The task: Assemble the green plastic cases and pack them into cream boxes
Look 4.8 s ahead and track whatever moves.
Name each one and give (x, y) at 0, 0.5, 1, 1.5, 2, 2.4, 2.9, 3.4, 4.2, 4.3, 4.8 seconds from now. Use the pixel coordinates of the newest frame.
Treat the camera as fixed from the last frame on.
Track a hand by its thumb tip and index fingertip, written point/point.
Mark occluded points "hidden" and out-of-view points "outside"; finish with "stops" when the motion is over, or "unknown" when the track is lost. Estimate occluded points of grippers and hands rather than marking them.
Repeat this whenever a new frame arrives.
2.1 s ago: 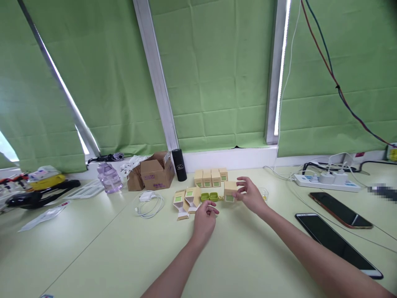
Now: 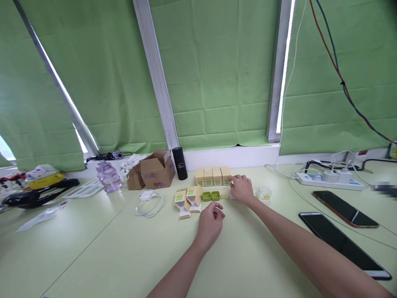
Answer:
green plastic case: (215, 195) (215, 195) (215, 195) (217, 195) (222, 200) (230, 210) (231, 208) stops
left hand: (218, 216)/(222, 211) (217, 214)/(222, 212) (211, 206)/(215, 203) (213, 199)/(213, 199) (214, 210)/(219, 208) (225, 219)/(227, 218) (226, 218)/(227, 202) (227, 215)/(229, 205) (224, 206)/(224, 204) (224, 205)/(223, 204) (221, 205)/(224, 208)
right hand: (233, 185)/(229, 181) (234, 211)/(231, 207) (236, 220)/(231, 216) (236, 220)/(231, 216) (237, 218)/(232, 210) (236, 218)/(231, 205) (237, 217)/(233, 200) (238, 214)/(235, 199) (238, 217)/(234, 201) (238, 218)/(234, 201) (235, 215)/(232, 201)

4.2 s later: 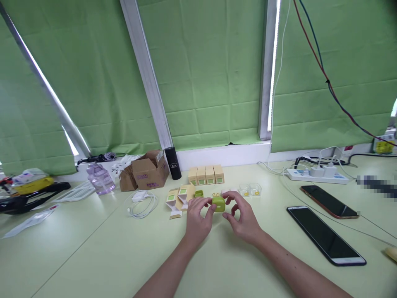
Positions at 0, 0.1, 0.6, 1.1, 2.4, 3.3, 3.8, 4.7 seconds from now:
green plastic case: (218, 204) (218, 204) (219, 203) (221, 202) (208, 199) (209, 200) (212, 202) (214, 204)
left hand: (213, 204)/(214, 202) (213, 203)/(213, 202) (210, 203)/(214, 206) (215, 209)/(217, 211) (210, 206)/(205, 194) (211, 207)/(204, 196) (214, 210)/(208, 197) (217, 212)/(211, 198)
right hand: (227, 215)/(223, 199) (226, 215)/(222, 199) (224, 213)/(221, 198) (224, 207)/(222, 197) (228, 211)/(220, 203) (228, 216)/(221, 220) (224, 204)/(221, 204) (227, 199)/(227, 200)

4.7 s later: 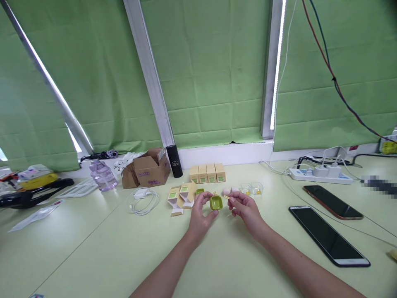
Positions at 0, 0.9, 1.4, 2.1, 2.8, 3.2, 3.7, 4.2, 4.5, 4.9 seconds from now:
green plastic case: (216, 202) (218, 205) (219, 206) (220, 208) (220, 209) (220, 209) (219, 206) stops
small gold metal clip: (226, 198) (223, 204) (223, 205) (223, 207) (223, 208) hidden hidden hidden hidden hidden
left hand: (218, 210)/(212, 196) (219, 213)/(216, 199) (221, 215)/(217, 200) (223, 217)/(221, 202) (224, 217)/(223, 203) (224, 217)/(223, 203) (221, 213)/(219, 199) (222, 211)/(217, 196) (215, 203)/(215, 202) (216, 204)/(217, 207)
right hand: (229, 198)/(228, 199) (226, 206)/(223, 204) (228, 207)/(221, 206) (228, 207)/(222, 209) (227, 208)/(222, 212) (227, 208)/(222, 214) (229, 210)/(221, 203) (229, 211)/(219, 196) (230, 209)/(221, 195) (230, 211)/(220, 199)

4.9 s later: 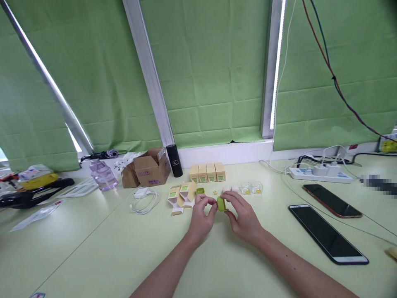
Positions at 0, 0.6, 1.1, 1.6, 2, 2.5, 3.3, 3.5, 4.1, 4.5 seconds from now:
left hand: (216, 203)/(217, 206) (216, 203)/(216, 207) (215, 203)/(216, 207) (215, 202)/(216, 208) (214, 202)/(215, 207) (214, 202)/(215, 209) (215, 204)/(214, 198) (219, 208)/(218, 194) stops

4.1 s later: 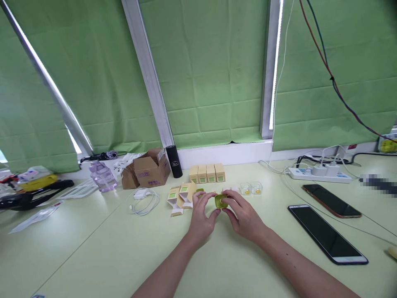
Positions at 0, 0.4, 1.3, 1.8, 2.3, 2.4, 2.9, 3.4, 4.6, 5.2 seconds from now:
green plastic case: (221, 201) (220, 201) (220, 201) (220, 200) (220, 198) (221, 197) (220, 202) (218, 200) (211, 197) (212, 198)
small gold metal clip: hidden hidden hidden hidden (220, 207) (220, 206) (221, 206) (213, 202) (205, 200) (205, 200)
left hand: (217, 208)/(217, 196) (216, 209)/(217, 196) (216, 208)/(216, 196) (217, 207)/(216, 195) (217, 203)/(215, 197) (215, 202)/(216, 197) (216, 209)/(218, 194) (217, 207)/(216, 195) (212, 205)/(208, 192) (212, 206)/(209, 193)
right hand: (228, 208)/(220, 202) (229, 207)/(218, 202) (229, 207)/(217, 203) (228, 207)/(217, 202) (228, 205)/(221, 199) (229, 203)/(223, 198) (226, 200)/(223, 202) (230, 198)/(227, 201) (228, 190)/(225, 187) (231, 196)/(228, 198)

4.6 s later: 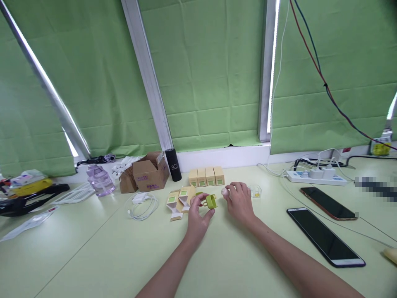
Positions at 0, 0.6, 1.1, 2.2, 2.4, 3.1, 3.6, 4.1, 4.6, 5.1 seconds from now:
green plastic case: (212, 201) (212, 202) (213, 204) (213, 204) (213, 203) (217, 206) (218, 208) (219, 208) (219, 209) (216, 202)
small gold metal clip: (205, 204) (205, 204) (206, 205) (207, 205) (206, 205) (211, 207) (212, 209) (213, 210) (214, 212) hidden
pale pink rounded insert: (225, 192) (228, 201) (228, 203) (228, 202) (228, 200) (224, 206) stops
left hand: (212, 209)/(208, 196) (213, 210)/(209, 197) (214, 212)/(211, 198) (214, 212)/(212, 198) (214, 213)/(212, 198) (216, 216)/(216, 201) (218, 217)/(218, 202) (220, 217)/(217, 203) (221, 217)/(217, 205) (218, 206)/(216, 197)
right hand: (228, 194)/(225, 190) (231, 200)/(228, 201) (229, 203)/(229, 202) (227, 208)/(227, 200) (228, 206)/(227, 198) (224, 206)/(223, 204) (224, 206)/(222, 206) (224, 204)/(221, 206) (224, 205)/(220, 208) (227, 202)/(224, 209)

